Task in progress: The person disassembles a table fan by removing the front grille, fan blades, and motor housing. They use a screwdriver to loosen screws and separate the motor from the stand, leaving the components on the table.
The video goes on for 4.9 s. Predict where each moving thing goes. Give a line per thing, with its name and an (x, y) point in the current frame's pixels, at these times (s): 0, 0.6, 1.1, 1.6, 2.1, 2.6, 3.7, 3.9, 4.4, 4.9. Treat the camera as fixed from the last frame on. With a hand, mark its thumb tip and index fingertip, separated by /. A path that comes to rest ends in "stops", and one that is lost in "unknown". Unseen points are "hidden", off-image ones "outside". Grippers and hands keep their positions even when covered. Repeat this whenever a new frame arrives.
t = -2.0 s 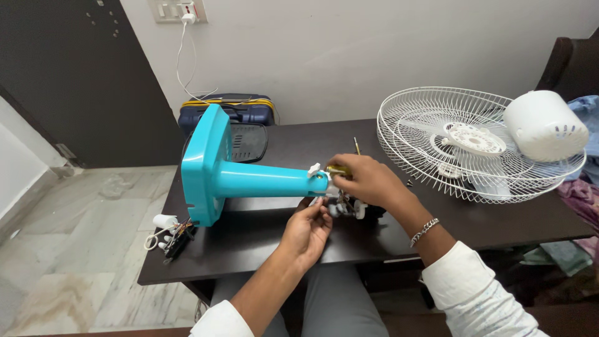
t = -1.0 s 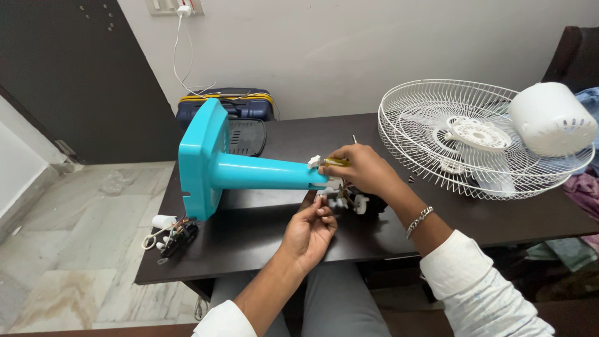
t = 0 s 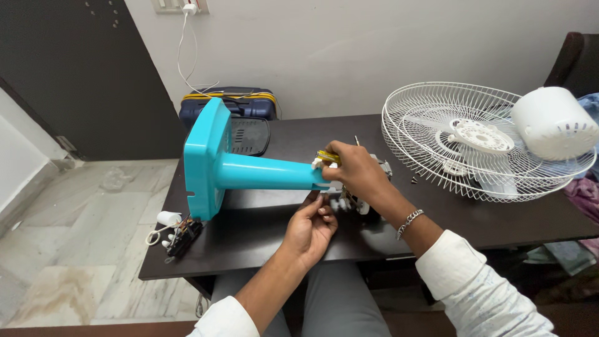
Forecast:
yellow-handled screwdriver: (328, 156) (333, 149) (346, 190) (367, 204) (330, 208) (310, 209) (311, 219) stops
small metal bolt: hidden (326, 162) (334, 184) (342, 206) (312, 202) hidden hidden hidden hidden hidden
left hand: (318, 196)/(321, 189) (329, 202)/(331, 199) (338, 203)/(343, 199) (331, 204)/(334, 197) (301, 204)/(303, 195) (296, 198)/(294, 191) (292, 203)/(283, 191) (291, 206)/(282, 191) (292, 206)/(284, 196) (294, 204)/(286, 198)
right hand: (324, 171)/(328, 156) (327, 161)/(327, 150) (340, 204)/(337, 184) (350, 214)/(347, 206) (315, 209)/(313, 194) (304, 209)/(303, 196) (299, 216)/(298, 207) stops

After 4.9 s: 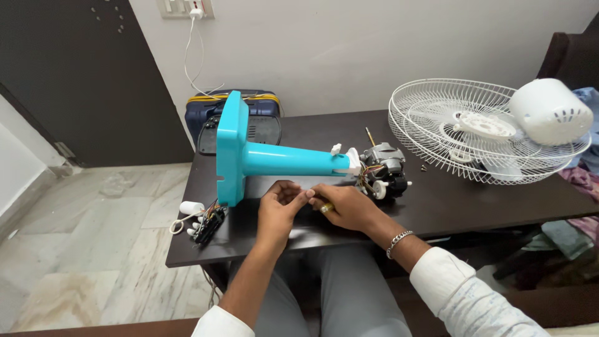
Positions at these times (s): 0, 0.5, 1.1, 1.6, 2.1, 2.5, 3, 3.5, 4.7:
yellow-handled screwdriver: (327, 207) (328, 208) (326, 209) (330, 205) (330, 204) (333, 205) (331, 208) (353, 197) (434, 176)
small metal bolt: hidden hidden (308, 196) (308, 195) (308, 195) (309, 196) (313, 198) (330, 180) (426, 175)
left hand: (310, 192)/(300, 187) (307, 196)/(299, 189) (311, 200)/(298, 183) (304, 201)/(290, 180) (305, 200)/(290, 182) (299, 194)/(296, 184) (302, 199)/(294, 182) (295, 194)/(289, 183) (293, 189)/(291, 185)
right hand: (313, 203)/(312, 195) (315, 203)/(312, 194) (316, 206)/(313, 195) (316, 201)/(314, 192) (317, 203)/(315, 193) (319, 206)/(323, 197) (323, 207)/(323, 201) (333, 190)/(335, 179) (437, 180)/(431, 169)

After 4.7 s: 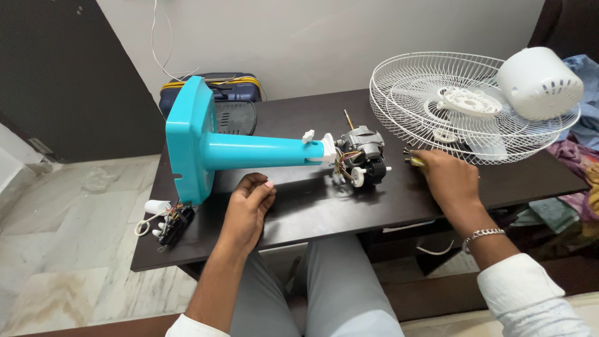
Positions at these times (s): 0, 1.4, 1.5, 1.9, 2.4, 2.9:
yellow-handled screwdriver: (416, 161) (402, 153) (399, 150) (395, 125) (361, 156) (355, 147)
left hand: (268, 183)/(266, 178) (270, 184)/(268, 180) (270, 184)/(268, 180) (273, 187)/(270, 182) (297, 194)/(289, 188) (296, 154)/(302, 153)
right hand: (420, 165)/(413, 153) (404, 153)/(401, 146) (398, 150)/(395, 143) (378, 112)/(379, 106) (348, 158)/(346, 140) (335, 147)/(339, 138)

